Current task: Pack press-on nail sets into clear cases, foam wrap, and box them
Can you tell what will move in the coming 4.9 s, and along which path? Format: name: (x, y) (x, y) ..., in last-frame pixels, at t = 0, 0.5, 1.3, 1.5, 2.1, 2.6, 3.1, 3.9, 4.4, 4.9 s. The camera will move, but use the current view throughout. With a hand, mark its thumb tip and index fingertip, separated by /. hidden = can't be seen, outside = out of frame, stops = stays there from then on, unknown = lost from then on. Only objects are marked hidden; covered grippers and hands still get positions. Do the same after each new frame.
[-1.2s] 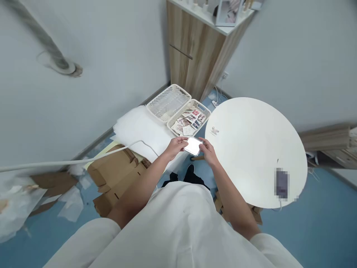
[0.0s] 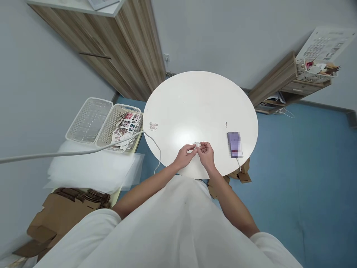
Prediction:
left hand: (197, 151)/(198, 147) (193, 146)/(194, 143) (195, 157)/(197, 139) (195, 157)/(197, 140) (195, 156)/(196, 139) (192, 151)/(192, 147) (191, 154)/(190, 150) (188, 156)/(189, 151) (189, 158)/(188, 150) unknown
right hand: (197, 148)/(200, 144) (202, 148)/(206, 143) (203, 152)/(207, 142) (201, 160)/(200, 144) (203, 154)/(200, 143) (204, 142)/(201, 141) (208, 132)/(203, 138) (200, 153)/(199, 148) (199, 158)/(201, 152) (200, 153)/(198, 149)

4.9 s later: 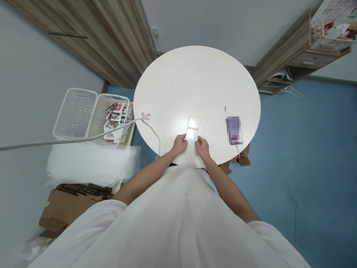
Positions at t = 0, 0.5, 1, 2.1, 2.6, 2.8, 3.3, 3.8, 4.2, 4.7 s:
card of pink press-on nails: (146, 116) (146, 116) (146, 116) (148, 118) (157, 123) (169, 130) (192, 138) stops
right hand: (197, 142)/(194, 138) (188, 141)/(188, 135) (162, 132)/(162, 126) (152, 123)/(155, 113) (161, 129)/(164, 117) (173, 136)/(176, 124) (194, 145)/(197, 134) (195, 142)/(197, 133) (195, 143)/(197, 133) (196, 143)/(200, 131)

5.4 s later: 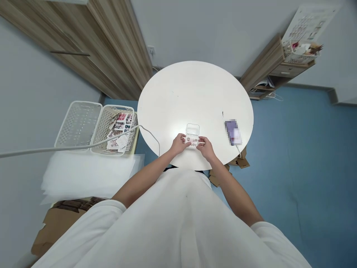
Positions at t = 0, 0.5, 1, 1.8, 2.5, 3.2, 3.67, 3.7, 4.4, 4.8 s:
clear hinged plastic case: (192, 137) (186, 145) (184, 149) (184, 155) (196, 148) (206, 144) (204, 142) (204, 141) (185, 140) (157, 136)
card of pink press-on nails: (192, 141) (185, 151) (183, 155) (184, 155) (196, 148) (206, 144) (204, 142) (205, 141) (185, 140) (157, 136)
left hand: (191, 143)/(186, 138) (181, 146)/(183, 149) (178, 150)/(182, 151) (179, 150)/(184, 151) (189, 144)/(193, 143) (202, 148)/(202, 145) (199, 145)/(198, 140) (198, 145)/(197, 140) (181, 147)/(179, 137) (154, 142)/(152, 134)
right hand: (197, 147)/(199, 139) (190, 156)/(194, 146) (191, 146)/(191, 141) (194, 152)/(192, 147) (201, 152)/(200, 147) (209, 146)/(208, 142) (208, 144)/(209, 139) (208, 144)/(209, 139) (188, 148)/(187, 139) (163, 142)/(161, 135)

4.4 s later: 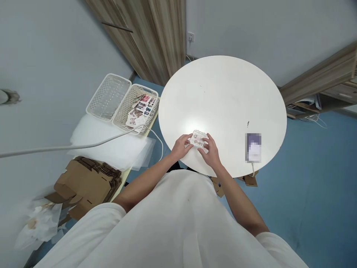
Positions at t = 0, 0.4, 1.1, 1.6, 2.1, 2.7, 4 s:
clear hinged plastic case: (199, 140) (172, 127) (168, 119) (167, 115) stops
card of pink press-on nails: (199, 140) (172, 127) (168, 119) (167, 115) stops
white foam wrap sheet: (127, 149) (127, 149) (127, 149) (127, 149) (127, 149) (127, 149) (119, 146)
left hand: (192, 145)/(193, 135) (168, 132)/(168, 123) (164, 125)/(167, 119) (162, 120)/(165, 116) (159, 129)/(161, 123) (137, 155)/(138, 152) (118, 146)/(122, 145)
right hand: (199, 149)/(201, 139) (176, 135)/(176, 127) (172, 127)/(172, 122) (170, 123)/(171, 119) (171, 131)/(172, 126) (158, 154)/(155, 155) (124, 154)/(120, 145)

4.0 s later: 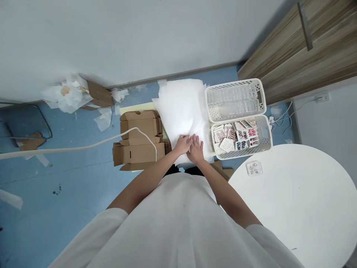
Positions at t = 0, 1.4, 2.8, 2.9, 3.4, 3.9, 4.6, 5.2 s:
clear hinged plastic case: (254, 168) (254, 168) (254, 168) (254, 168) (254, 168) (254, 168) (253, 168) (255, 184)
card of pink press-on nails: (254, 168) (254, 168) (254, 168) (254, 168) (254, 168) (254, 168) (253, 168) (255, 184)
white foam wrap sheet: (189, 136) (211, 149) (238, 198) (238, 199) (232, 197) stops
left hand: (191, 140)/(191, 139) (197, 158)/(190, 144) (243, 205)/(253, 198) (240, 210)/(249, 205) (239, 209)/(245, 206) (239, 207)/(246, 204) (245, 166)/(248, 157) (247, 181)/(250, 175)
right hand: (187, 149)/(191, 137) (227, 176)/(224, 162) (241, 228)/(256, 230) (241, 230)/(252, 229) (247, 229)/(249, 221) (248, 227)/(253, 224) (249, 179)/(252, 173) (247, 191)/(254, 187)

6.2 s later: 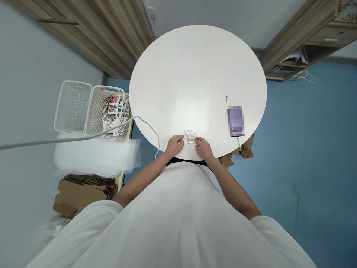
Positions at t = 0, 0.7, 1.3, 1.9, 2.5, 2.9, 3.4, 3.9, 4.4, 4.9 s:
white foam wrap sheet: (192, 132) (192, 132) (192, 132) (192, 132) (192, 132) (192, 132) (192, 128) (194, 124) (191, 122) (188, 124)
left hand: (182, 141)/(185, 137) (184, 145)/(188, 136) (182, 139)/(188, 135) (183, 142)/(187, 133) (179, 140)/(186, 135) (180, 141)/(185, 134) (184, 147)/(189, 138) (182, 140)/(188, 137) (184, 132)/(187, 131) (181, 132)/(184, 132)
right hand: (197, 145)/(193, 139) (192, 143)/(189, 135) (192, 143)/(191, 134) (192, 137)/(191, 132) (192, 145)/(191, 132) (195, 140)/(191, 132) (190, 145)/(189, 135) (196, 144)/(193, 139) (197, 133)/(195, 130) (195, 132)/(192, 130)

